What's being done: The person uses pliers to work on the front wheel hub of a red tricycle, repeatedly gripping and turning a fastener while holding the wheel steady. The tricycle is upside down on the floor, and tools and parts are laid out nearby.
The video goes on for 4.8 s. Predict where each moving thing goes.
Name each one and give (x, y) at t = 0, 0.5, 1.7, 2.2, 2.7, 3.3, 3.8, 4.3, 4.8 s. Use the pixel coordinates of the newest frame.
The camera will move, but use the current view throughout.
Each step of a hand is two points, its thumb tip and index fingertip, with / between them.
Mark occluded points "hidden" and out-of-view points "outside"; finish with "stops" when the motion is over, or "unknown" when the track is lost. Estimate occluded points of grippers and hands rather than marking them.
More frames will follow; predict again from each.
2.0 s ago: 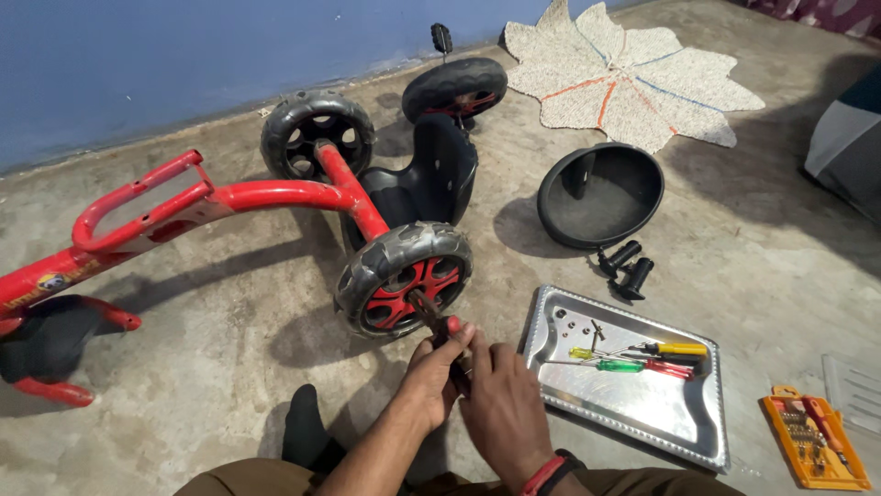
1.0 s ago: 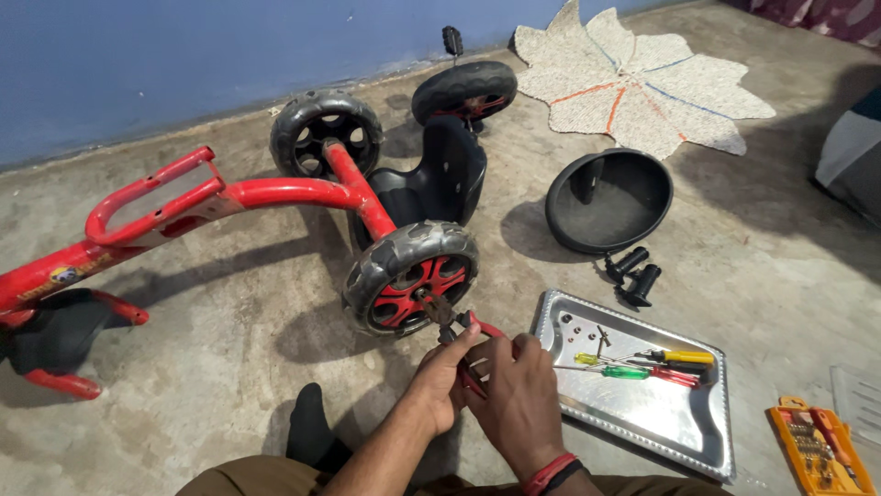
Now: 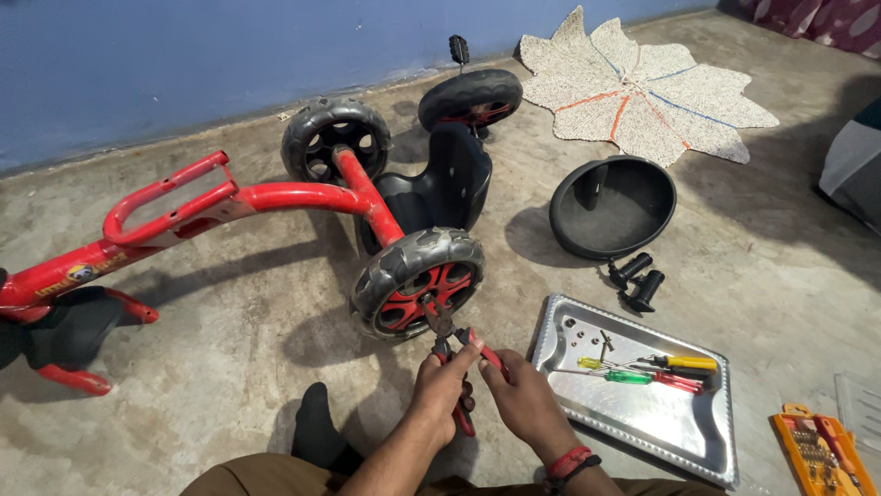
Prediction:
left hand: (477, 342)/(468, 354) (478, 340)/(471, 347) (449, 326)/(472, 335) (474, 324)/(482, 344) (466, 336)/(474, 347) (467, 370)/(472, 364) (463, 374)/(480, 346) (462, 367)/(478, 337) (470, 347)/(472, 346)
right hand: (484, 364)/(489, 365) (484, 354)/(482, 356) (460, 409)/(505, 331) (478, 394)/(493, 333) (476, 386)/(478, 389) (463, 390)/(483, 396) (463, 400)/(488, 393) (455, 411)/(498, 332) (479, 409)/(504, 335)

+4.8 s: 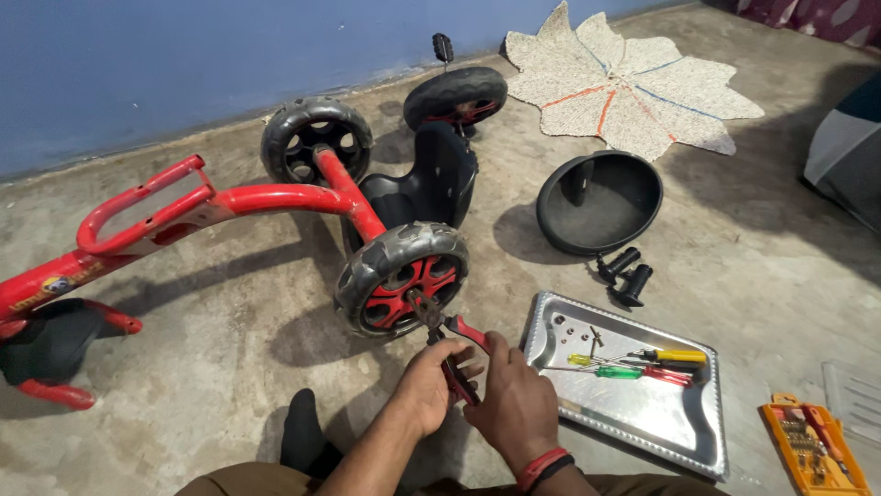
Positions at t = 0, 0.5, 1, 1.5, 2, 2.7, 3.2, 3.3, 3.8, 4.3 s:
red-handled pliers: (445, 335) (439, 338) (439, 334) (441, 384) (423, 383) (423, 383) (423, 383) (423, 383) (423, 383) (424, 373)
left hand: (458, 347)/(461, 345) (458, 342)/(464, 351) (452, 335)/(468, 338) (452, 405)/(453, 399) (410, 347)/(401, 324) (386, 307)/(372, 257) (403, 302)/(395, 260) (403, 302)/(395, 261) (405, 294)/(389, 254) (402, 343)/(376, 316)
right hand: (467, 410)/(490, 334) (459, 378)/(461, 366) (447, 394)/(459, 364) (460, 374)/(472, 363) (448, 384)/(445, 366) (439, 312)/(440, 301) (437, 304)/(433, 308) (434, 304)/(431, 307) (430, 299)/(435, 299) (428, 377)/(458, 356)

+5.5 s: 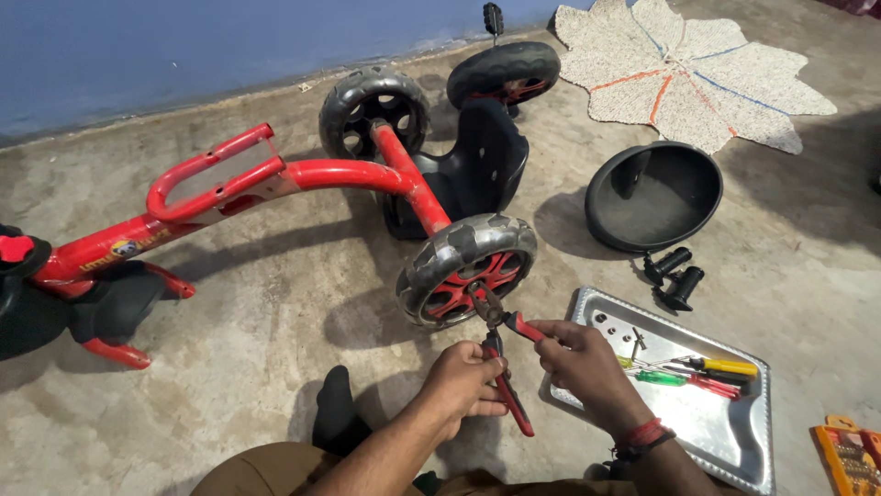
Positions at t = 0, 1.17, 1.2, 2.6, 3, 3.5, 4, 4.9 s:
left hand: (504, 361)/(497, 362) (509, 361)/(503, 361) (509, 361)/(503, 360) (505, 358)/(499, 357) (508, 336)/(514, 364) (514, 339)/(522, 342) (514, 340)/(520, 339) (516, 331)/(516, 353)
right hand: (540, 341)/(527, 330) (546, 344)/(528, 334) (547, 343)/(529, 333) (544, 343)/(504, 331) (518, 382)/(527, 346) (502, 403)/(534, 338) (538, 346)/(525, 367) (518, 376)/(505, 349)

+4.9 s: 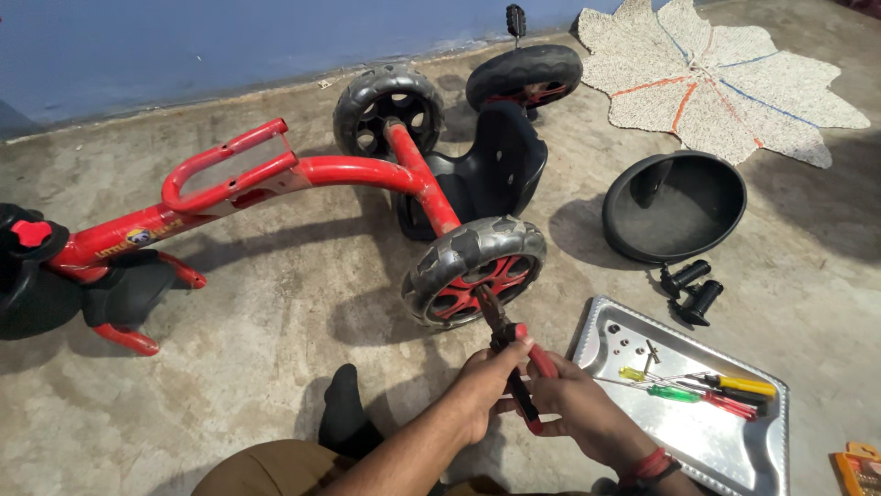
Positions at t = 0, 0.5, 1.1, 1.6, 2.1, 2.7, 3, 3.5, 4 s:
left hand: (527, 338)/(526, 361) (524, 338)/(534, 357) (527, 336)/(540, 350) (525, 354)/(533, 357) (520, 357)/(526, 359) (525, 370)/(529, 362) (534, 371)/(538, 371) (517, 367)/(512, 368) (530, 371)/(538, 370)
right hand: (527, 384)/(514, 356) (521, 382)/(531, 371) (508, 397)/(547, 328) (543, 361)/(556, 348) (560, 360)/(551, 370) (540, 368)/(549, 346) (522, 380)/(528, 340) (571, 354)/(550, 340) (513, 388)/(518, 342)

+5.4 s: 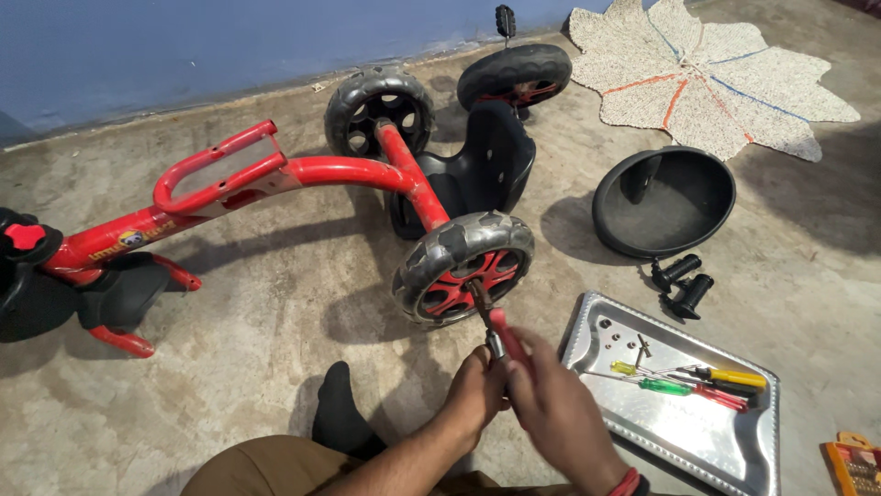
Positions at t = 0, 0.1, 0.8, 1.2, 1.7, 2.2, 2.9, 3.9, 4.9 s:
left hand: (498, 350)/(515, 358) (518, 360)/(519, 371) (501, 356)/(490, 364) (504, 360)/(489, 367) (503, 367)/(512, 356) (508, 363)/(495, 375) (502, 360)/(490, 368) (507, 362)/(500, 379) (502, 354)/(491, 369)
right hand: (512, 367)/(514, 328) (498, 385)/(501, 339) (556, 351)/(536, 338) (546, 354)/(532, 342) (498, 380)/(506, 343) (543, 356)/(532, 340) (548, 349)/(536, 339) (521, 354)/(527, 333) (546, 349)/(537, 347)

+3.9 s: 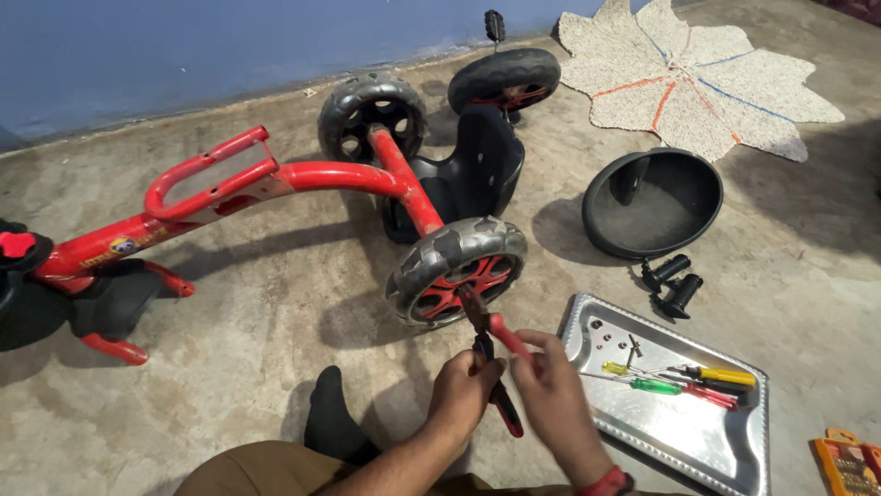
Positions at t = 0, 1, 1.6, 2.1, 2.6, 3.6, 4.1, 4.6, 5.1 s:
left hand: (500, 363)/(494, 380) (495, 355)/(485, 370) (492, 359)/(485, 370) (501, 362)/(510, 369) (496, 359)/(484, 376) (492, 346)/(509, 358) (500, 366)/(490, 375) (499, 363)/(487, 370) (492, 364)/(481, 372)
right hand: (513, 355)/(519, 334) (538, 350)/(529, 348) (532, 352)/(525, 344) (484, 373)/(498, 338) (529, 348)/(523, 341) (490, 367)/(506, 339) (520, 350)/(512, 347) (529, 348)/(519, 347) (529, 350)/(519, 350)

